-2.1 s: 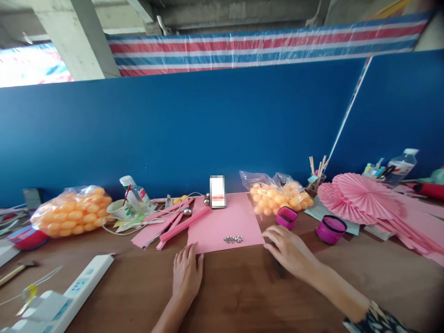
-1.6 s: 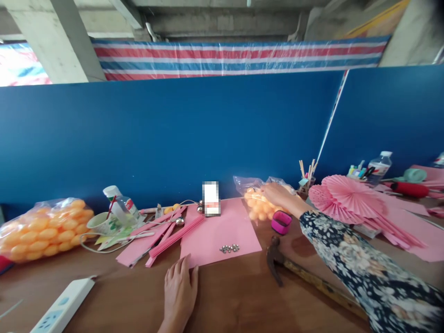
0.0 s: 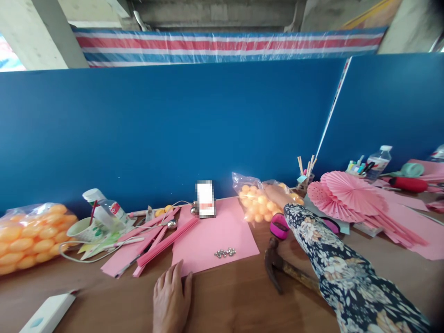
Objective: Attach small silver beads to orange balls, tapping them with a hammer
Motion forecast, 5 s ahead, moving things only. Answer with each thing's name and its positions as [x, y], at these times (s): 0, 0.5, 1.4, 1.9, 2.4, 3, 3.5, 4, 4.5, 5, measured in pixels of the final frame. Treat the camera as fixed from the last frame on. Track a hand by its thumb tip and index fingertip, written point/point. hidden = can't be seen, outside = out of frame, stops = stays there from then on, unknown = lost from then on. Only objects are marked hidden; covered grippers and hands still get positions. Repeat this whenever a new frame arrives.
orange ball: hidden [265, 183] [239, 282] [196, 266] [209, 256] [215, 242] [217, 251] [222, 251] stops
left hand: [187, 275]/[181, 263] [186, 275]/[181, 263] [215, 307]/[213, 275] [197, 264]/[198, 256] [212, 257]/[209, 244] [213, 243]/[213, 230] [215, 253]/[213, 239] [217, 253]/[218, 240] [217, 255]/[218, 244] [221, 257]/[219, 242]

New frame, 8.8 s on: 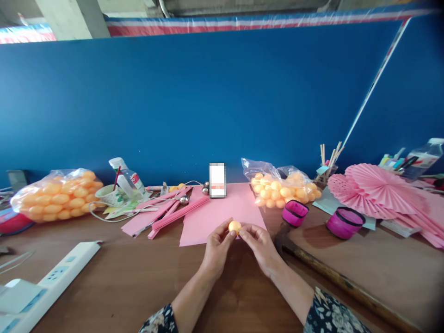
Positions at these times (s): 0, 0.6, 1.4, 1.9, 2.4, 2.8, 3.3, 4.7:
orange ball: [234, 228] [236, 228] [230, 227] [223, 227] [225, 227] [225, 227] [229, 227] [233, 226]
left hand: [235, 231]/[232, 218] [236, 232]/[235, 219] [228, 225]/[229, 218] [220, 223]/[224, 221] [222, 223]/[225, 218] [222, 224]/[222, 216] [227, 227]/[226, 216] [230, 228]/[230, 217]
right hand: [242, 230]/[240, 236] [242, 231]/[243, 233] [247, 225]/[246, 222] [246, 230]/[242, 231] [247, 227]/[244, 230] [241, 231]/[240, 234] [241, 229]/[239, 228] [241, 230]/[239, 232]

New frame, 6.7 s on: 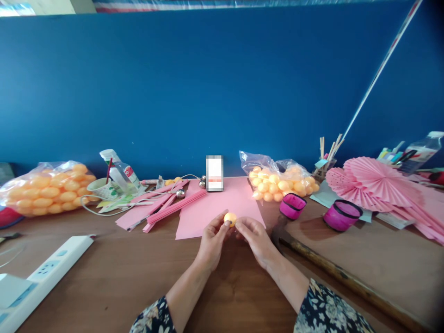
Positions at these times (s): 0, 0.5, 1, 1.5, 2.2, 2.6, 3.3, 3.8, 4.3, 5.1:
orange ball: [230, 219] [230, 219] [231, 220] [231, 219] [231, 221] [229, 222] [221, 225] [221, 223] [224, 238] [228, 242]
claw hammer with wooden handle: [313, 256] [313, 256] [313, 256] [313, 256] [313, 256] [313, 256] [313, 256] [311, 258] [306, 259] [277, 284]
small silver bead: hidden hidden hidden hidden [228, 220] hidden hidden hidden [222, 238] hidden
small silver bead: hidden hidden hidden hidden [231, 220] hidden hidden hidden [226, 242] [231, 242]
left hand: [229, 222]/[228, 211] [229, 223]/[227, 211] [231, 224]/[229, 212] [230, 223]/[230, 210] [227, 220]/[231, 216] [226, 218]/[230, 214] [216, 217]/[225, 217] [218, 221]/[220, 212] [221, 240]/[222, 223] [227, 244]/[229, 233]
right hand: [238, 223]/[235, 227] [238, 223]/[237, 226] [239, 223]/[240, 225] [241, 221]/[240, 225] [237, 223]/[235, 216] [234, 227]/[234, 219] [312, 261]/[311, 243] [310, 260]/[308, 246] [308, 264]/[312, 264] [276, 298]/[270, 296]

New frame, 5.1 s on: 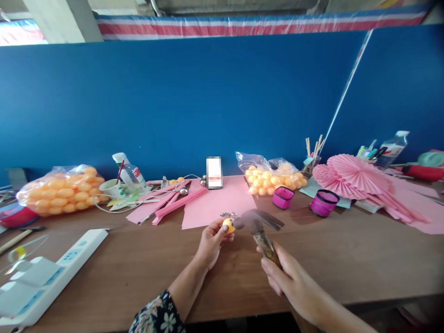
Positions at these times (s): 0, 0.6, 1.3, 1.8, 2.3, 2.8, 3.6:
claw hammer with wooden handle: [266, 247] [268, 241] [265, 244] [271, 244] [266, 246] [260, 244] [290, 244]
right hand: [265, 257]/[262, 259] [264, 248]/[258, 246] [262, 252]/[259, 253] [269, 253]/[268, 252] [267, 256]/[268, 266] [261, 252]/[262, 263] [294, 250]/[289, 242]

